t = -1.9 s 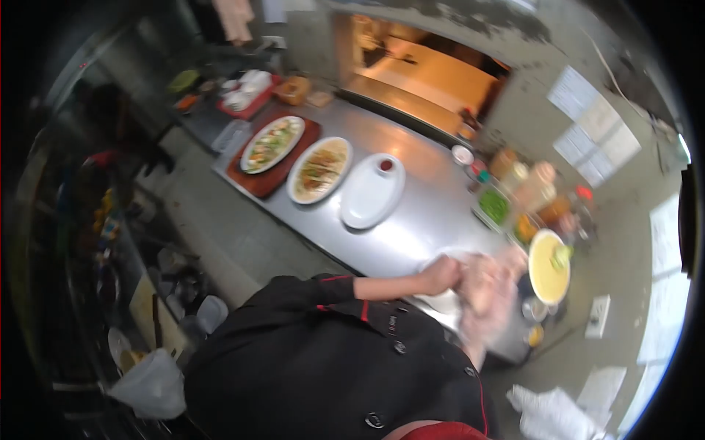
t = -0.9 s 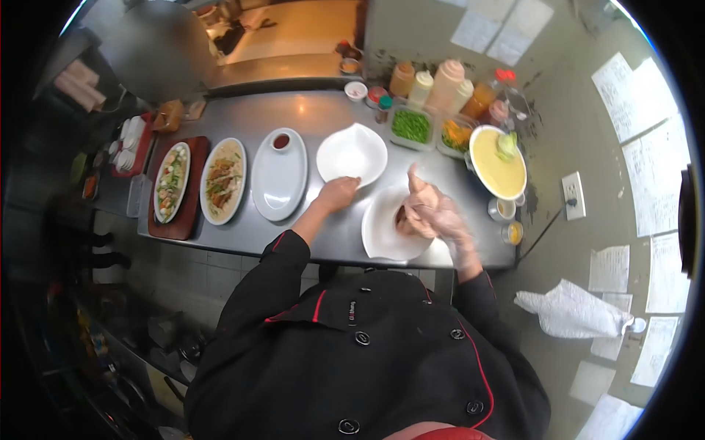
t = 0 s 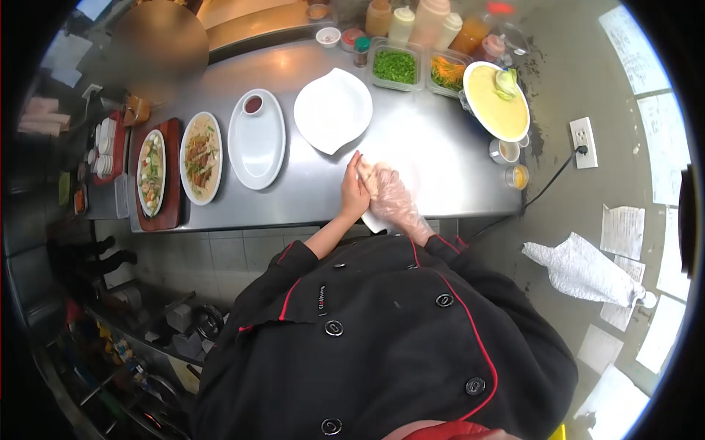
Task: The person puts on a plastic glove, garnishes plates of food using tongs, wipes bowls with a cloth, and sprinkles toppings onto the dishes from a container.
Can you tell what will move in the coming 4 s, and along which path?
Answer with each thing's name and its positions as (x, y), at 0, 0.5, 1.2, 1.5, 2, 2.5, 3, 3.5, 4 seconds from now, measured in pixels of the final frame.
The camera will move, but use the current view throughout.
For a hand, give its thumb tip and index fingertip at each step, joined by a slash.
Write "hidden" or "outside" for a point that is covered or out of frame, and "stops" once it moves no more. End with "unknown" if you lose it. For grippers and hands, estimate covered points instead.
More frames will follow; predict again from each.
peach cloth towel: (374, 179) (406, 219) (477, 192) (475, 162) (380, 181) (439, 184) (425, 155) (402, 197) (487, 260)
white leaf-shaped bowl: (394, 192) (409, 181) (410, 150) (438, 147) (363, 103) (332, 104) stops
white leaf-shaped bowl: hidden hidden (420, 225) (420, 225) (420, 225) (420, 225) (424, 183) (419, 182) (412, 186)
left hand: (362, 177)/(356, 153) (377, 166)/(386, 160) (419, 186)/(417, 175) (431, 200)/(427, 188) (367, 145)/(365, 135) (341, 138)/(348, 119) (377, 172)/(371, 152) (362, 162)/(385, 156) (364, 167)/(372, 166)
right hand: (380, 186)/(382, 167) (411, 219)/(411, 211) (461, 213)/(471, 195) (464, 154)/(468, 129) (404, 149)/(378, 148) (452, 165)/(443, 160) (412, 176)/(423, 148) (409, 192)/(402, 189) (484, 255)/(488, 247)

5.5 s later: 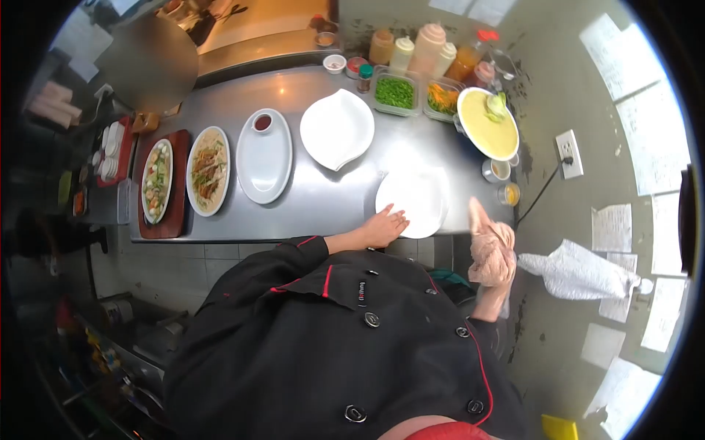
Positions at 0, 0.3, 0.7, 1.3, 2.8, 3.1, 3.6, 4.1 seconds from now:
peach cloth towel: (491, 249) (451, 213) (409, 151) (440, 174) (225, 308) (297, 312) (340, 342) (446, 401)
white leaf-shaped bowl: (412, 202) (427, 199) (448, 192) (333, 118) (339, 125) stops
left hand: (398, 233)/(409, 217) (435, 213)/(432, 212) (442, 237)/(452, 222) (353, 148)/(351, 137) (271, 343)/(274, 311) (247, 348)/(269, 339) (370, 354)/(374, 338) (458, 410)/(471, 393)
right hand: (491, 243)/(490, 225) (452, 218)/(466, 204) (429, 171)/(419, 158) (443, 160)/(418, 150) (196, 302)/(189, 288) (381, 260)/(386, 233) (375, 381)/(368, 350) (460, 409)/(464, 389)

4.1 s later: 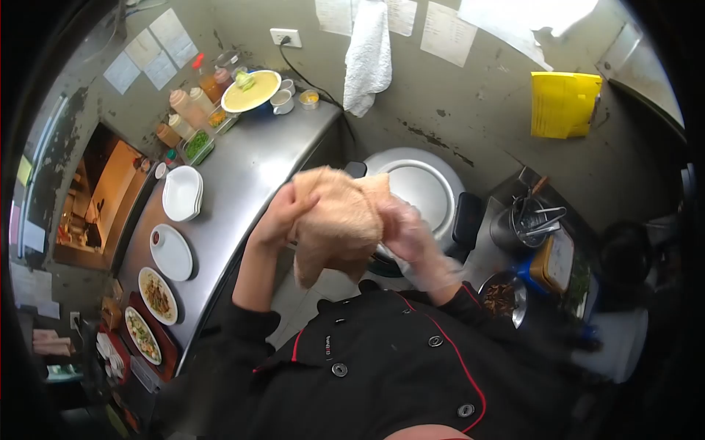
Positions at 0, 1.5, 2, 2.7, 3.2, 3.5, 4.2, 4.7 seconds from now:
peach cloth towel: (336, 220) (295, 229) (435, 138) (428, 150) (414, 204) (400, 196) (390, 207) hidden
left hand: (324, 205)/(337, 187) (236, 218)/(250, 215) (352, 84)/(340, 71) (364, 66)/(359, 62) (383, 245)/(382, 238) (371, 208)/(361, 191) (315, 306)/(313, 296) (272, 405)/(274, 404)
right hand: (380, 214)/(366, 200) (377, 199)/(369, 180) (540, 139)/(531, 123) (517, 109)/(512, 102) (513, 222)/(509, 215) (447, 188)/(459, 161) (377, 182)/(391, 165) (242, 375)/(237, 369)

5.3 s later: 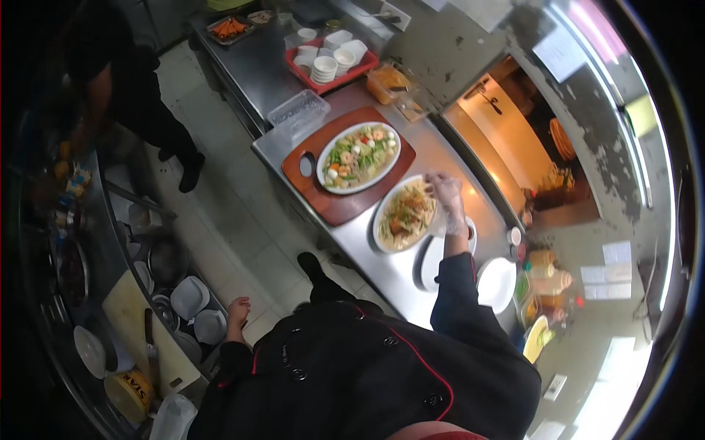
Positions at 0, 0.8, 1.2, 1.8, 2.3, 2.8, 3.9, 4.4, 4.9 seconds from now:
small clear tub of golden topping: (413, 109) (360, 146) (322, 174) (258, 159) (249, 149) (243, 143) (257, 171) (245, 174) (254, 177)
small metal spoon: hidden hidden (308, 177) (247, 179) (237, 143) (260, 155) (369, 158) (392, 135) (378, 156)
left hand: (247, 304)/(249, 299) (275, 240)/(275, 235) (284, 171)/(299, 170) (237, 163)/(246, 149) (232, 160)/(234, 145) (238, 151)/(228, 138) (245, 180)/(241, 173) (232, 186)/(228, 179) (238, 190)/(237, 181)
right hand: (430, 175)/(427, 178) (435, 133)/(439, 134) (349, 177)/(352, 176) (266, 156)/(264, 151) (277, 141)/(267, 133) (266, 156)/(263, 151) (375, 156)/(377, 155) (403, 139)/(401, 136) (383, 155)/(383, 157)

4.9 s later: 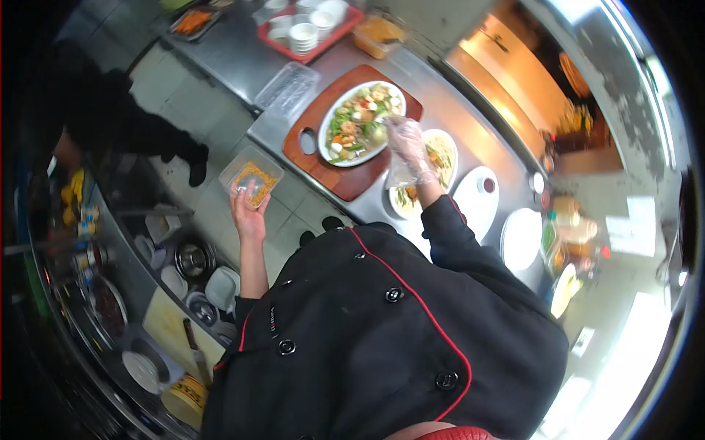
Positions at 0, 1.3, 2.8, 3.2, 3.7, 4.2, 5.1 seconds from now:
small clear tub of golden topping: (251, 179) (420, 67) (411, 56) stops
clear rectangular lidded container: (286, 90) (286, 90) (233, 219) (312, 289) (399, 356) (443, 372) (421, 276)
stainless steel fridge door: hidden hidden hidden (383, 226) (383, 226) (373, 233) (337, 258)
left hand: (240, 192)/(238, 181) (257, 208)/(266, 202) (240, 262)/(248, 252) (294, 301)/(299, 291) (399, 317)/(401, 297) (414, 334)/(426, 324) (285, 332)/(278, 316)
right hand: (387, 121)/(387, 121) (432, 75)/(436, 81) (264, 199)/(268, 199) (344, 297)/(346, 277) (399, 363)/(409, 357) (428, 381)/(444, 382) (425, 293)/(422, 282)

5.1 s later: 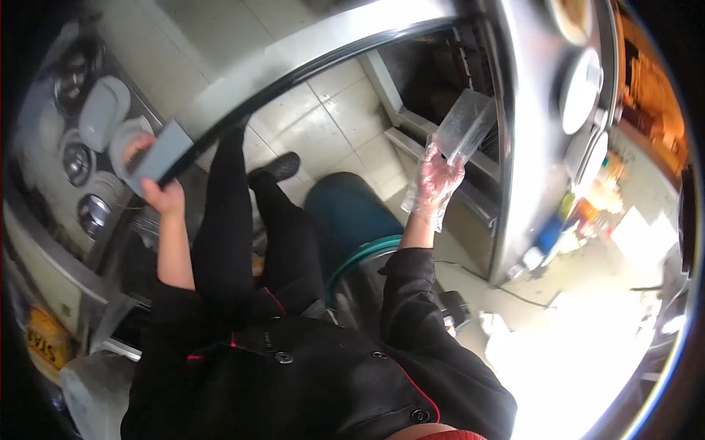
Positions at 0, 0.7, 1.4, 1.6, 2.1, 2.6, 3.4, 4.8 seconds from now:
stainless steel fridge door: (297, 60) (216, 82) (301, 86) (310, 92) (361, 117) (423, 89) stops
stainless steel fridge door: (428, 167) (428, 167) (428, 167) (428, 167) (428, 167) (428, 167) (439, 170) (443, 193)
left hand: (149, 181)/(144, 136) (86, 136)/(94, 95) (133, 188)/(134, 140) (173, 209)/(168, 168) (333, 266)/(364, 245) (352, 209)/(343, 212) (193, 226)/(193, 209) (210, 183)/(215, 172)
right hand: (463, 159)/(457, 138) (495, 88)/(496, 76) (475, 80)/(483, 72) (468, 86)/(475, 75) (401, 284)/(400, 279) (404, 321)/(403, 315) (483, 225)/(482, 219) (455, 223)/(469, 225)

